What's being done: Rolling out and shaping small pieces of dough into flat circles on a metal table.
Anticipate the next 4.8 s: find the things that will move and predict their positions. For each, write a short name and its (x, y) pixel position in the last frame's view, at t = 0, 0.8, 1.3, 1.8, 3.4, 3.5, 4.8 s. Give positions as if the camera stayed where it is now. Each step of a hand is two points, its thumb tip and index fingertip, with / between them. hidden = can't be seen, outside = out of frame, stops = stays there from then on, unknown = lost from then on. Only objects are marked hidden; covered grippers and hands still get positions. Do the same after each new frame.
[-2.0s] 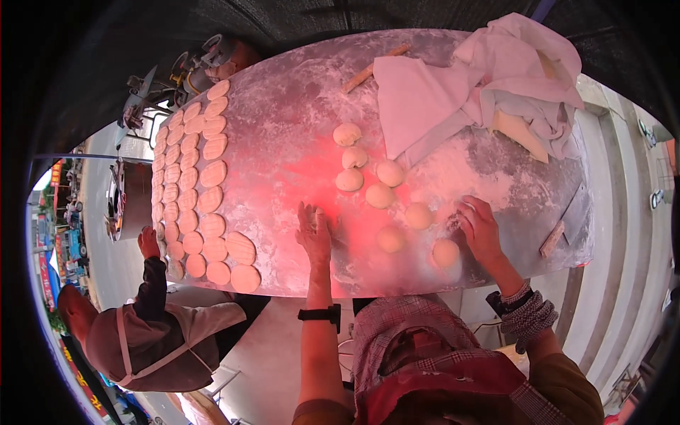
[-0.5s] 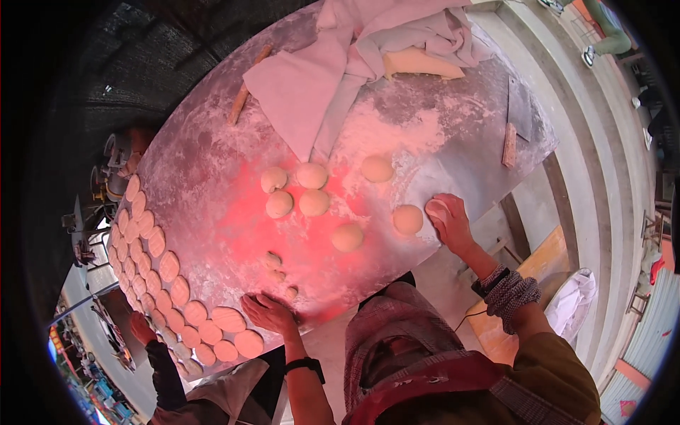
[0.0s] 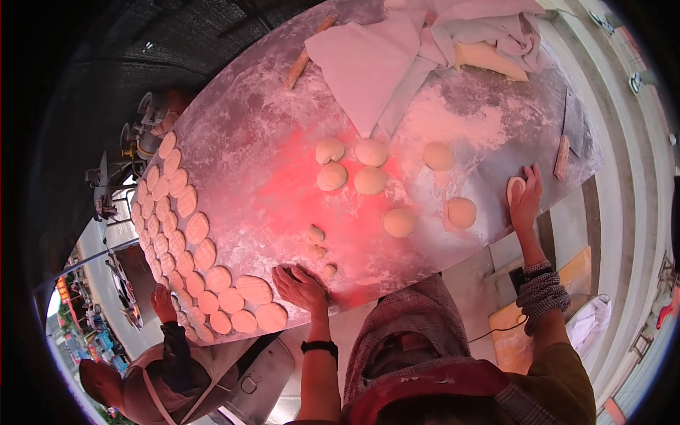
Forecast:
dough ball: (516, 191) (518, 160) (531, 151) (509, 150) (502, 180) (501, 179) (517, 200)
left hand: (294, 267)/(277, 266) (294, 268)/(276, 267) (293, 267)/(275, 266) (293, 267)/(276, 267) (318, 255)/(310, 257) (322, 252)/(314, 255) (298, 249)/(281, 247)
right hand: (512, 182)/(523, 168) (522, 137)/(536, 134) (531, 139)/(525, 136) (490, 162)/(494, 141) (500, 177)/(500, 166) (500, 172)/(500, 162) (516, 187)/(520, 184)

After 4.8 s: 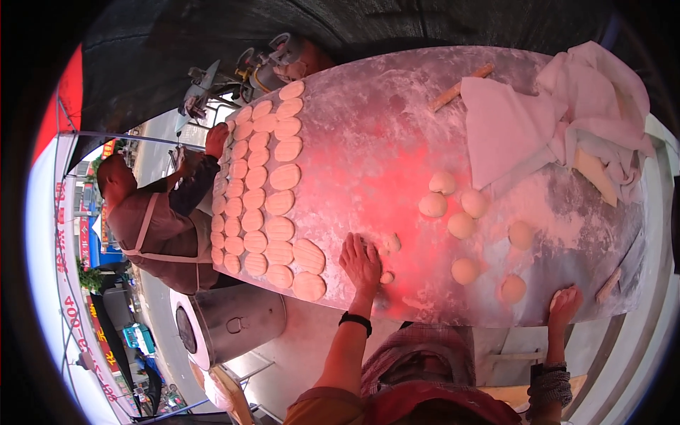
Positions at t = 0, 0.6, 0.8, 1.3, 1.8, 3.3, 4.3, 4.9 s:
dough ball: (512, 288) (512, 288) (512, 288) (512, 288) (512, 288) (512, 288) (512, 288) (526, 231)
dough ball: (559, 302) (574, 273) (560, 297) (545, 296) (572, 281) (558, 263) (566, 243) (566, 243)
right hand: (564, 291)/(568, 290) (582, 266)/(586, 263) (566, 290)/(569, 285) (546, 292)/(549, 287) (577, 273)/(585, 269) (555, 256)/(559, 257) (425, 261)/(421, 244) (520, 227)/(522, 212)

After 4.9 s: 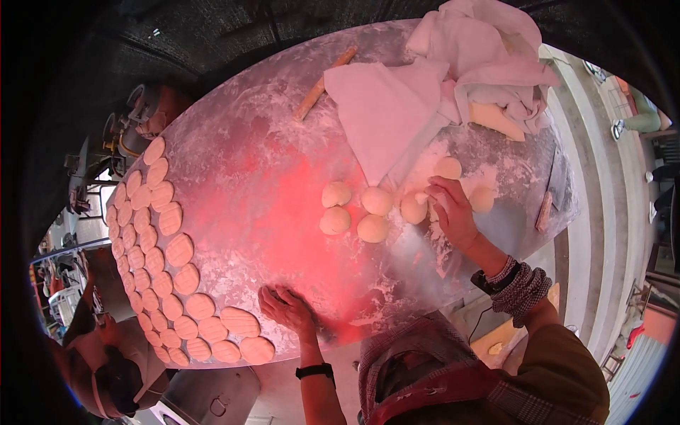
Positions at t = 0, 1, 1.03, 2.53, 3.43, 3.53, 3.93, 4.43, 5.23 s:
wooden rolling pin: (323, 84) (362, 108) (376, 118) (470, 201) (494, 232) (492, 236) (463, 250) (417, 291) (338, 275)
dough ball: (373, 228) (373, 228) (373, 228) (388, 178) (423, 226) (388, 230) (364, 251) (314, 267) (323, 280)
dough ball: (439, 206) (481, 212) stops
left hand: (280, 287)/(265, 286) (311, 230)/(285, 222) (310, 231)/(284, 223) (402, 173)/(394, 155) (434, 228)/(437, 211) (401, 222)/(400, 205) (378, 248)/(374, 233) (333, 265)/(321, 247) (308, 253)/(289, 229)
right hand: (432, 207)/(429, 193) (366, 108)/(351, 93) (378, 119)/(363, 103) (464, 211)/(463, 198) (485, 243)/(489, 226) (483, 245)/(487, 229) (451, 260)/(455, 248) (402, 280)/(400, 268) (338, 270)/(331, 241)

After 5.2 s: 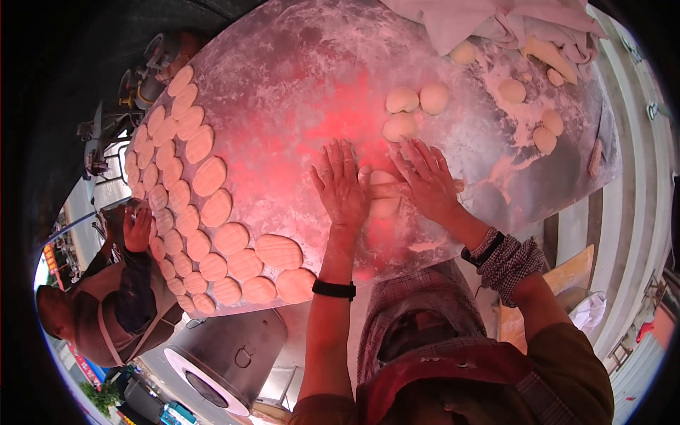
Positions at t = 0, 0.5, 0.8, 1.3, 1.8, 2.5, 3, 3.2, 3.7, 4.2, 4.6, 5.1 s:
wooden rolling pin: (402, 189) (409, 225) (421, 192) (378, 184) (423, 240) (406, 214) (391, 216) (349, 186) (387, 215) (471, 233) (503, 178) (471, 180)
dough ball: (384, 194) (388, 211) (367, 199) (380, 235) (380, 235) (380, 235) (380, 235) (380, 235) (286, 201) stops
dough ball: (399, 127) (399, 127) (399, 127) (399, 127) (399, 127) (399, 127) (399, 127) (399, 127) (399, 127) (393, 166) (439, 189) (383, 197)
left hand: (367, 166)/(346, 139) (389, 202)/(375, 181) (363, 205)/(351, 198) (353, 176)/(312, 164) (412, 249)/(376, 237) (355, 246)/(330, 253) (370, 226)/(335, 218) (314, 172)/(279, 168) (308, 200)/(283, 191) (402, 165)/(386, 149) (452, 189)/(454, 172) (393, 188)/(372, 174)
right hand: (400, 185)/(397, 150) (420, 236)/(412, 214) (447, 206)/(440, 183) (376, 175)/(361, 141) (437, 240)/(426, 218) (432, 211)/(419, 198) (401, 211)/(381, 189) (339, 159)/(318, 130) (415, 205)/(403, 193) (503, 225)/(498, 213) (523, 201)/(526, 186) (495, 197)/(496, 178)

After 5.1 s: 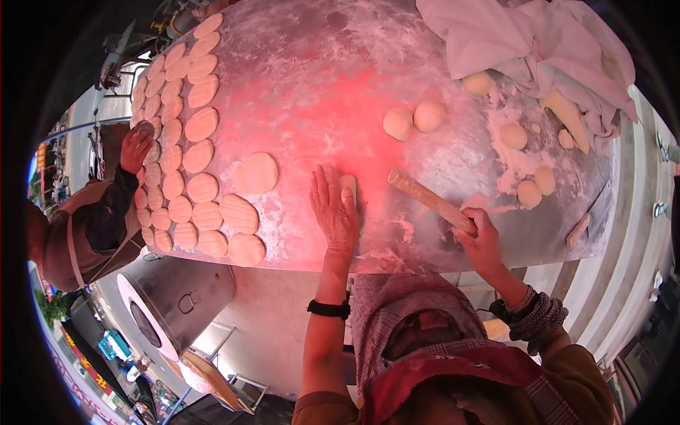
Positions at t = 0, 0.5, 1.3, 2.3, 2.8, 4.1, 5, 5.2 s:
wooden rolling pin: (438, 205) (359, 200) (376, 205) (372, 239) (403, 225) (480, 209) (479, 219) (450, 213)
dough ball: (345, 193) (337, 188) (315, 184) (353, 217) (356, 189) (237, 143) stops
creased dough ball: (398, 123) (398, 123) (398, 123) (398, 123) (398, 123) (374, 159) (392, 213) (354, 194)
left hand: (357, 188)/(343, 169) (293, 191)/(262, 183) (314, 188)/(302, 184) (351, 238)/(321, 217) (353, 182)/(340, 166) (388, 168)/(375, 141) (389, 217)/(391, 194) (359, 191)/(341, 170)
right hand: (456, 230)/(464, 212) (392, 210)/(380, 186) (409, 214)/(400, 193) (384, 243)/(378, 216) (428, 230)/(425, 215) (480, 235)/(490, 222) (477, 249)/(487, 237) (458, 240)/(465, 224)

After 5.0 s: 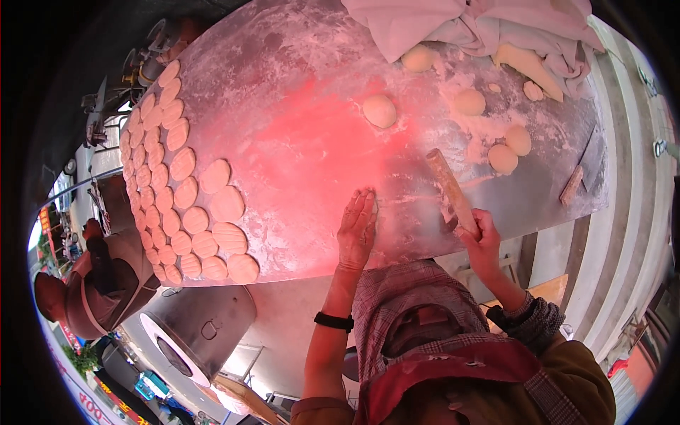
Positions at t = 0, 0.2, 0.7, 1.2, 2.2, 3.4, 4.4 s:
wooden rolling pin: (456, 198) (422, 198) (339, 184) (358, 223) (340, 214) (331, 215) (355, 164)
creased dough ball: (364, 210) (325, 199) (334, 193) (345, 202) (325, 209) (329, 215) (205, 139)
left hand: (363, 214)/(360, 192) (328, 196)/(309, 180) (307, 169)/(280, 153) (354, 205)/(334, 182) (324, 229)/(295, 211) (370, 254)/(354, 233) (251, 119)/(239, 107)
right hand: (460, 229)/(468, 215) (435, 224)/(440, 206) (339, 162)/(329, 133) (382, 227)/(369, 206) (362, 223)/(345, 193) (330, 237)/(313, 217) (373, 187)/(379, 170)

